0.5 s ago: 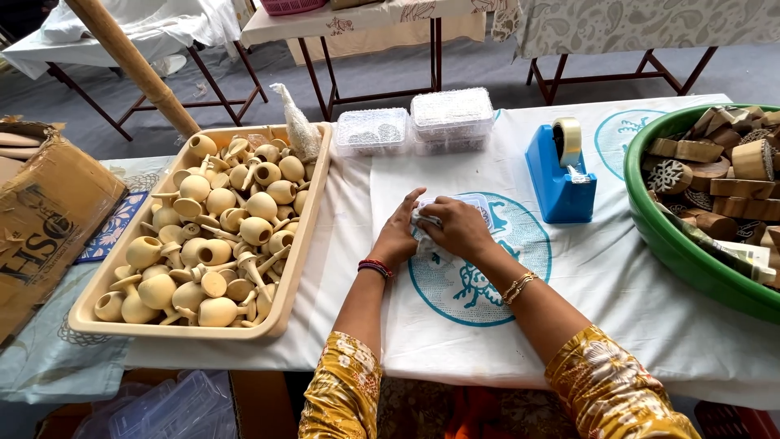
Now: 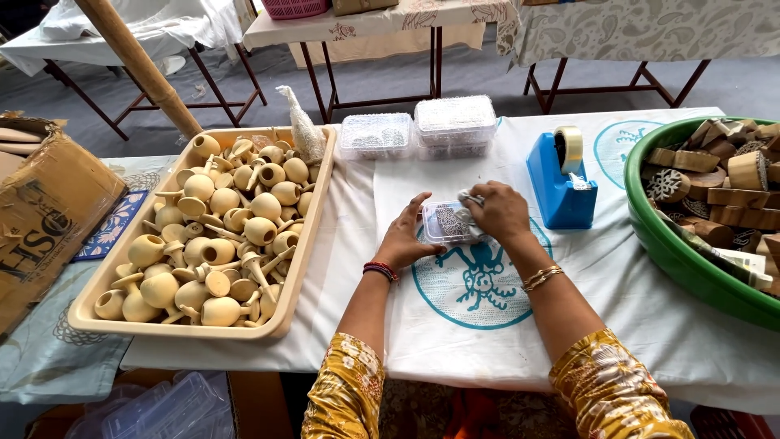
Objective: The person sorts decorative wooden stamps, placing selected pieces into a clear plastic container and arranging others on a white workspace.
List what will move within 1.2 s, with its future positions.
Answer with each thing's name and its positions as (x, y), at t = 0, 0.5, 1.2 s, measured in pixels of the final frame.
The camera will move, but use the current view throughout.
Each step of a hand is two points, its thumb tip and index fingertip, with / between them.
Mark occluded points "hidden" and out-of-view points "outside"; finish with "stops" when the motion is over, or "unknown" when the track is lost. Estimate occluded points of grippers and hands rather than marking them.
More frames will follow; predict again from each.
small grey-white cloth: (472, 200) (463, 242) (609, 201)
right hand: (462, 201)/(470, 198) (466, 232)/(483, 233) (578, 204)/(602, 209)

